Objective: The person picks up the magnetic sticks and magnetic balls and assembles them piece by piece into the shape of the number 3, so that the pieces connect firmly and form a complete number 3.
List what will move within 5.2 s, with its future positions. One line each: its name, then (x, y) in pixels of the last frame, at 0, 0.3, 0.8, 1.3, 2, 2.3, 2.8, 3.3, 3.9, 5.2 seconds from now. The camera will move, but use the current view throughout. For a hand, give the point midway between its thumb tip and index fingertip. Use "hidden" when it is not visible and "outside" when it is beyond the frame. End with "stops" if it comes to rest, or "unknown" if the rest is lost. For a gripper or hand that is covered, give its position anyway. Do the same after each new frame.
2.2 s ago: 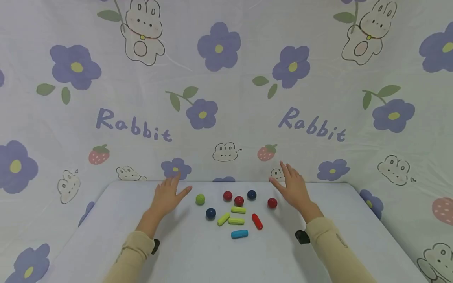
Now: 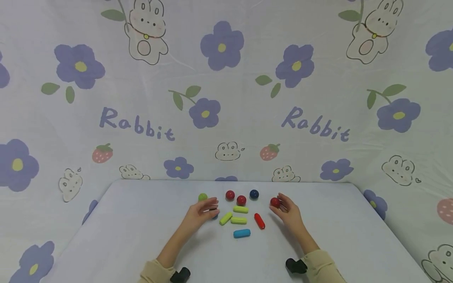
red magnetic ball: (275, 202) (274, 201) (275, 202) (274, 202) (275, 202) (274, 203) (270, 206) (263, 209) (249, 224) (255, 226)
left hand: (223, 199) (228, 205) (236, 212) (241, 217) (242, 221) stops
right hand: (274, 195) (275, 195) (275, 195) (275, 195) (275, 195) (275, 196) (272, 197) (265, 202) (253, 214) (256, 215)

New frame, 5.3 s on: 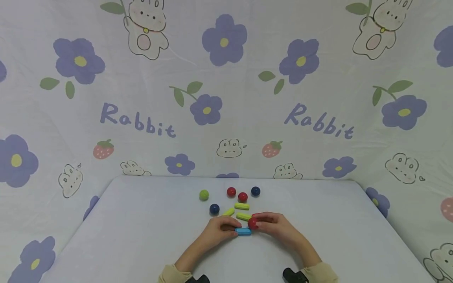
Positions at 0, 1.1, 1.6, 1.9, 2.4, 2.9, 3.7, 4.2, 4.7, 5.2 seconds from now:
left hand: (243, 221) (243, 222) (243, 221) (242, 222) (242, 221) (241, 219) (241, 219) (232, 203) (221, 199) (221, 202)

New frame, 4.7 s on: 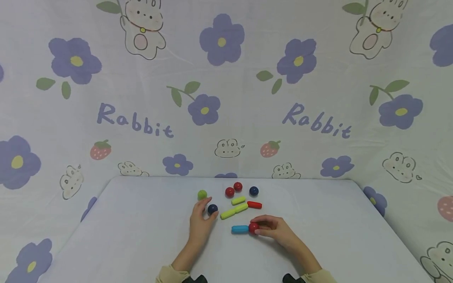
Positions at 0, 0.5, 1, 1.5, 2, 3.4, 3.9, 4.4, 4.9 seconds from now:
dark blue magnetic ball: (212, 209) (212, 210) (212, 213) (223, 224) (226, 227) stops
left hand: (219, 199) (219, 202) (219, 205) (229, 214) (232, 218) (244, 218) stops
right hand: (255, 217) (255, 217) (255, 217) (255, 217) (255, 217) (255, 217) (255, 213) (262, 195) (254, 196)

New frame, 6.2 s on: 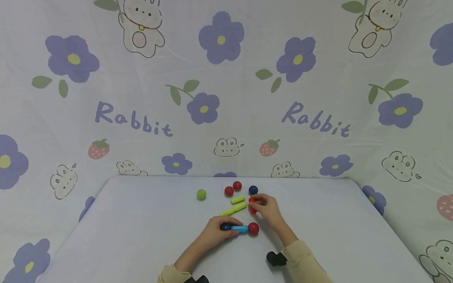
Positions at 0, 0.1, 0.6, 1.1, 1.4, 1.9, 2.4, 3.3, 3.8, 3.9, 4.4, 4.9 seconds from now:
red magnetic stick: (252, 205) (253, 207) (254, 211) (253, 214) (254, 215) (253, 215) stops
dark blue magnetic ball: (253, 190) (253, 190) (253, 190) (253, 190) (253, 190) (253, 190) (253, 190) (253, 190) (254, 190) (254, 191) (254, 196) (252, 201)
right hand: (252, 195) (253, 196) (254, 200) (254, 202) (255, 204) (255, 204) (253, 204) (258, 184) (255, 185) (255, 186) (257, 189) (255, 194)

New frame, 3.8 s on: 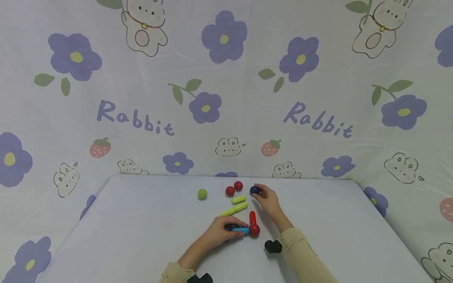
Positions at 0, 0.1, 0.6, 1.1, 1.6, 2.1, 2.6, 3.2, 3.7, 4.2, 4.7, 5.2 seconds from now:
dark blue magnetic ball: (255, 190) (255, 191) (255, 196) (253, 201) (252, 205) stops
yellow-green magnetic stick: (228, 212) (228, 212) (228, 212) (228, 212) (228, 212) (228, 212) (228, 212) (228, 208) (227, 208) (220, 207) (214, 204) (206, 205)
yellow-green magnetic stick: (241, 207) (241, 207) (241, 207) (241, 207) (241, 207) (241, 207) (241, 207) (240, 204) (239, 204) (231, 205) stops
left hand: (248, 221) (248, 221) (248, 221) (248, 221) (248, 221) (248, 221) (242, 205) (238, 200) (238, 200) (228, 201) (223, 198) (234, 196)
right hand: (256, 185) (257, 186) (258, 189) (256, 194) (254, 197) stops

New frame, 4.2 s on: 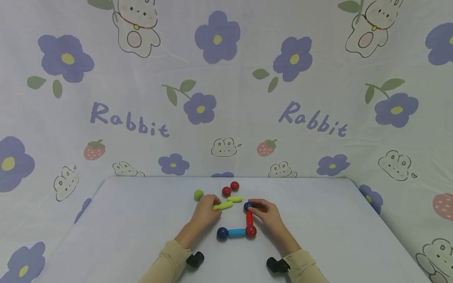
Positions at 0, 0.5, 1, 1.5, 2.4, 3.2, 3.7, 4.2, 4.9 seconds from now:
yellow-green magnetic stick: (217, 208) (210, 204) (202, 206) stops
yellow-green magnetic stick: (227, 205) (227, 205) (227, 205) (227, 204) (238, 194) (247, 195) stops
left hand: (225, 202) (219, 199) (230, 196) (232, 198) (241, 188) (248, 188) (248, 188) (249, 191) (242, 185)

